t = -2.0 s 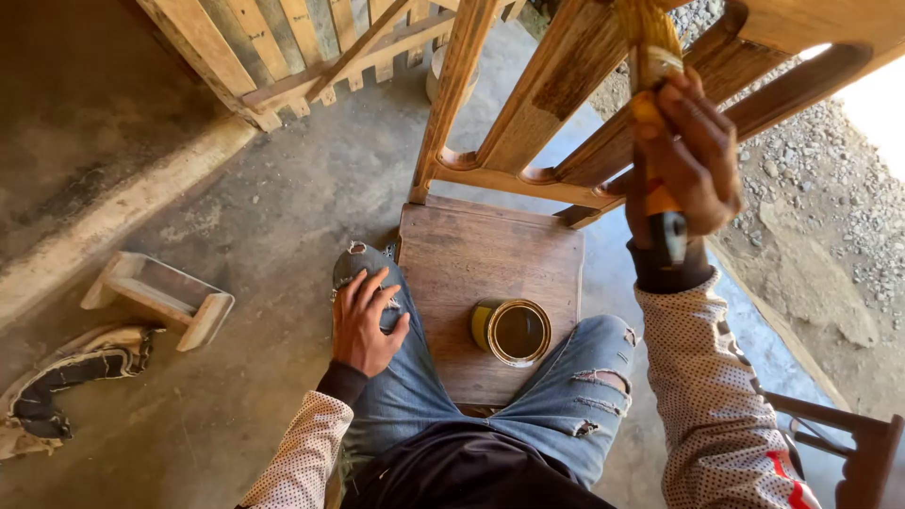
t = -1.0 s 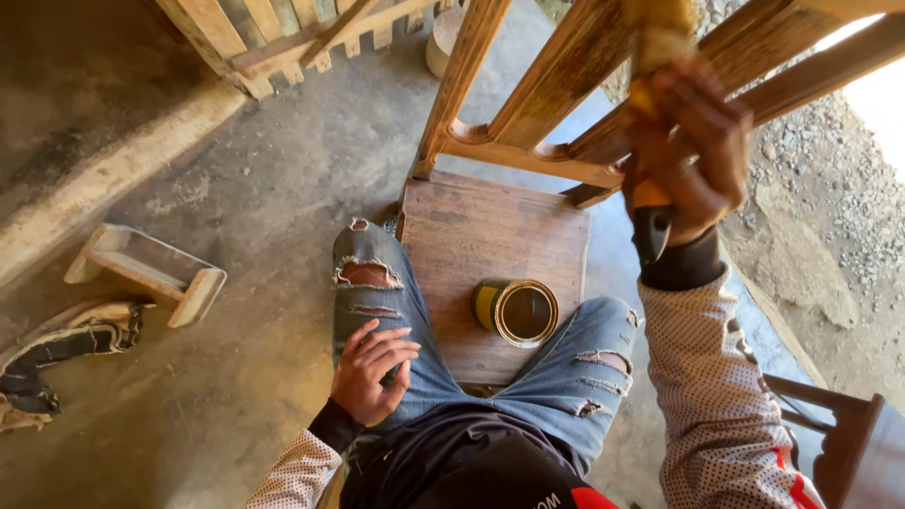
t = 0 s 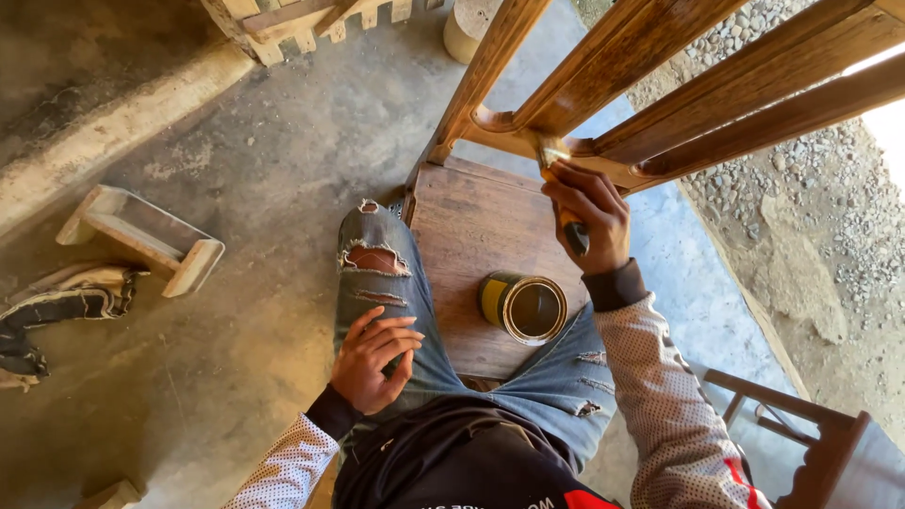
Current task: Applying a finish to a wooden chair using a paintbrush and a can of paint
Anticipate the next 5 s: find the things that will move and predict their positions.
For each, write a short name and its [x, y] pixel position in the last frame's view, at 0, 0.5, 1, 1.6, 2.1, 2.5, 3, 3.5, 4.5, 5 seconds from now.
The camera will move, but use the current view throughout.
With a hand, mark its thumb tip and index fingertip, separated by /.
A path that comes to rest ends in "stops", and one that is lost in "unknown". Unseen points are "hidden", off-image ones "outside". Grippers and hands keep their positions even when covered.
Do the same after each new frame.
paintbrush with yellow and black handle: [561, 187] [608, 171] [610, 125] [547, 185] [640, 123] [570, 181] [698, 113] [728, 124] [658, 81] [668, 115]
left hand: [410, 355]/[419, 348] [410, 352]/[417, 347] [409, 352]/[416, 347] [405, 357]/[414, 349] [400, 352]/[410, 345] [397, 350]/[408, 345] stops
right hand: [548, 200]/[543, 186] [596, 175]/[587, 175] [600, 136]/[593, 141] [531, 207]/[528, 192] [614, 133]/[619, 148] [563, 201]/[555, 187] [662, 111]/[659, 121] [686, 126]/[739, 126] [621, 89]/[627, 103] [645, 118]/[643, 136]

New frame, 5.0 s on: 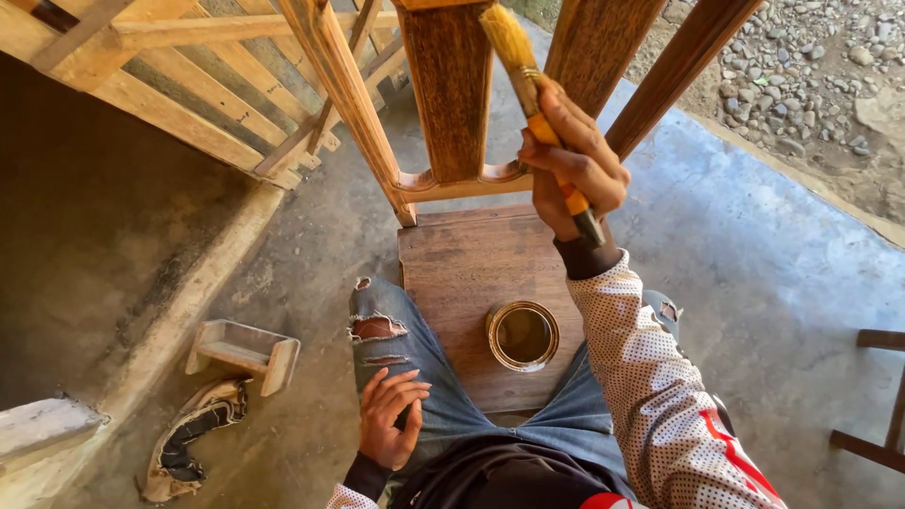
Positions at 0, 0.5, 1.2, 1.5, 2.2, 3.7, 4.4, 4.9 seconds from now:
paintbrush with yellow and black handle: [542, 124] [579, 132] [577, 95] [575, 109] [570, 94] [571, 81] [576, 73] [585, 91]
right hand: [523, 136]/[525, 154] [555, 146]/[573, 163] [537, 96]/[575, 101] [540, 116]/[574, 117] [532, 100]/[564, 103] [534, 89]/[564, 93] [546, 93]/[565, 104] [559, 105]/[597, 111]

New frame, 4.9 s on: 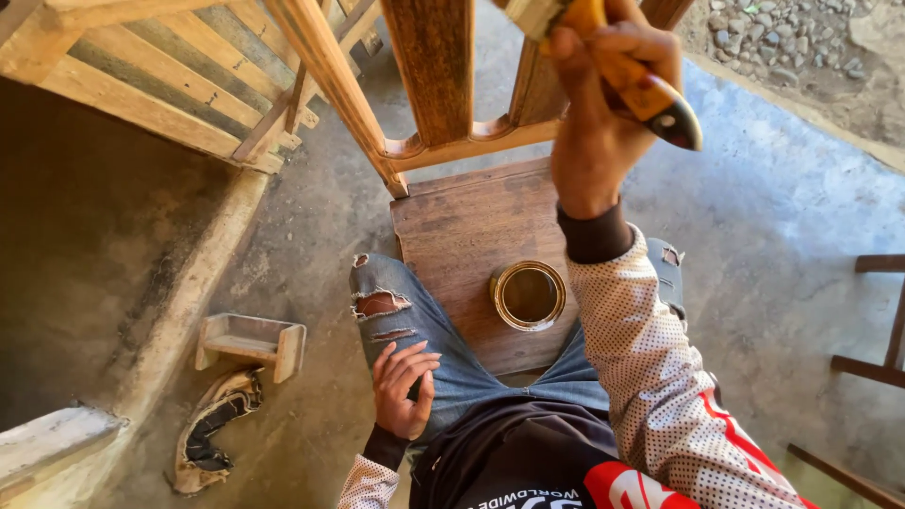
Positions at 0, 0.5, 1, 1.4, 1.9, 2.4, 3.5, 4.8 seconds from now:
paintbrush with yellow and black handle: [587, 28] [568, 41] [579, 49] [528, 131] [557, 99] [506, 179] [533, 84] [503, 84]
right hand: [560, 47]/[601, 50] [538, 69]/[579, 68] [547, 63]/[581, 68] [512, 151]/[526, 148] [514, 101]/[523, 110] [503, 194]/[511, 201] [494, 88]/[502, 101] [463, 94]/[471, 87]

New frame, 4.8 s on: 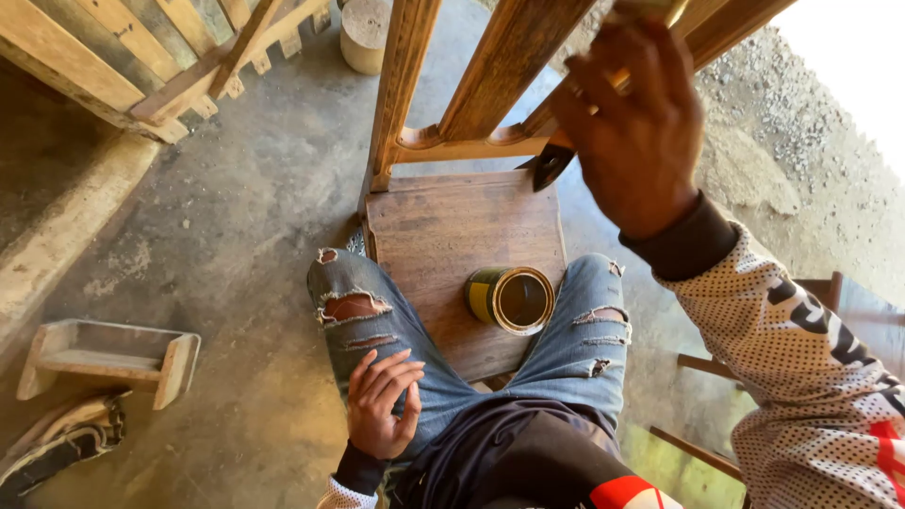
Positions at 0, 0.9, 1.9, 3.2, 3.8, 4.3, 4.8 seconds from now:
paintbrush with yellow and black handle: [608, 85] [657, 121] [572, 132] [543, 149] [591, 115] [599, 194] [607, 292]
left hand: [415, 387]/[424, 377] [417, 388]/[425, 377] [418, 391]/[425, 377] [412, 393]/[420, 380] [407, 391]/[415, 378] [413, 383]/[421, 375] [418, 363]/[424, 360]
right hand: [559, 87]/[568, 82] [643, 73]/[649, 65] [544, 146]/[545, 151] [518, 170]/[516, 168] [564, 137]/[561, 131] [580, 192]/[591, 189] [613, 291]/[617, 286]

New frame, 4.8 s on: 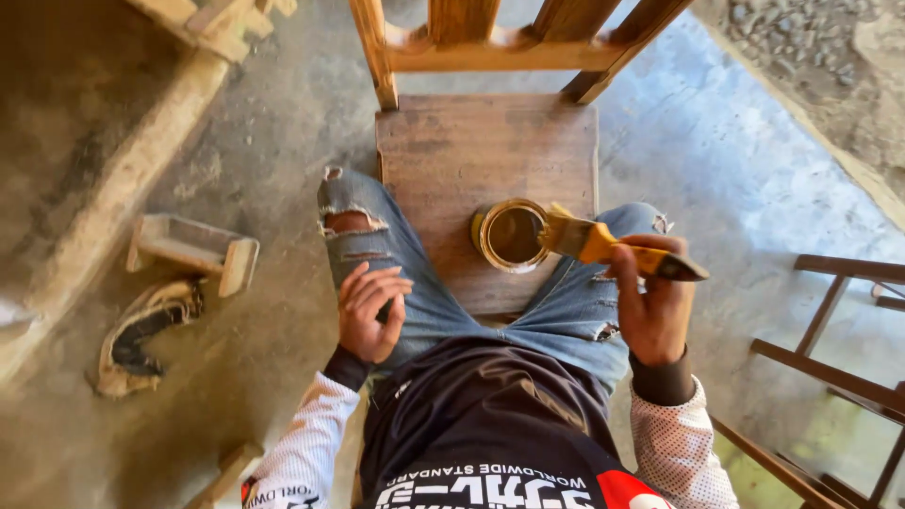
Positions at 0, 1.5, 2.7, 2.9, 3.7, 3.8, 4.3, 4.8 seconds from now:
paintbrush with yellow and black handle: [611, 246] [627, 274] [633, 141] [608, 135] [590, 137] [592, 123] [588, 99] [555, 81]
left hand: [405, 294]/[412, 293] [407, 294]/[415, 294] [423, 309]/[427, 311] [419, 306]/[424, 303] [414, 305]/[421, 304] stops
right hand: [617, 245]/[626, 241] [638, 269]/[635, 268] [643, 147]/[641, 123] [611, 140]/[613, 122] [589, 136]/[594, 130] [589, 116]/[594, 115] [576, 99]/[594, 97] [541, 84]/[549, 76]

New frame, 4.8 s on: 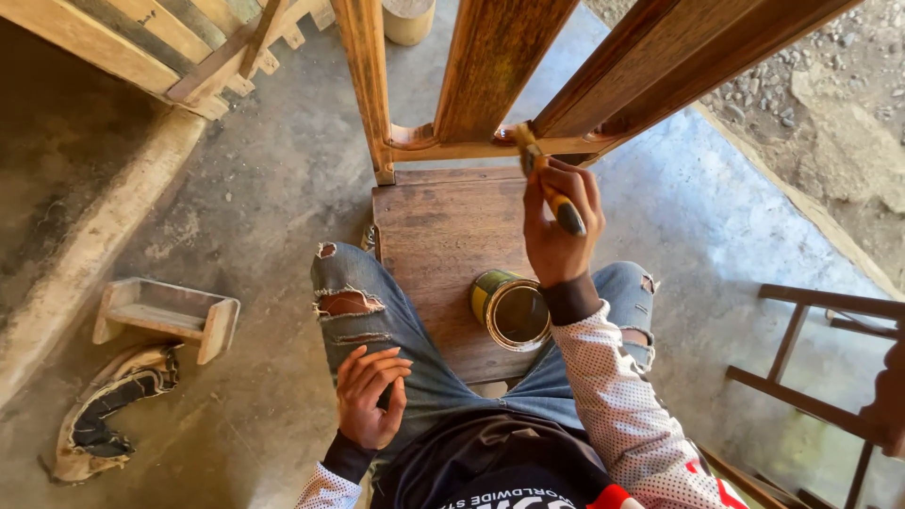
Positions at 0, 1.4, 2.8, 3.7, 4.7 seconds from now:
paintbrush with yellow and black handle: [546, 177] [572, 161] [644, 113] [742, 74] [652, 116]
right hand: [531, 178]/[540, 173] [568, 157]/[592, 145] [651, 118]/[673, 101] [760, 80]/[759, 49] [659, 119]/[657, 105]

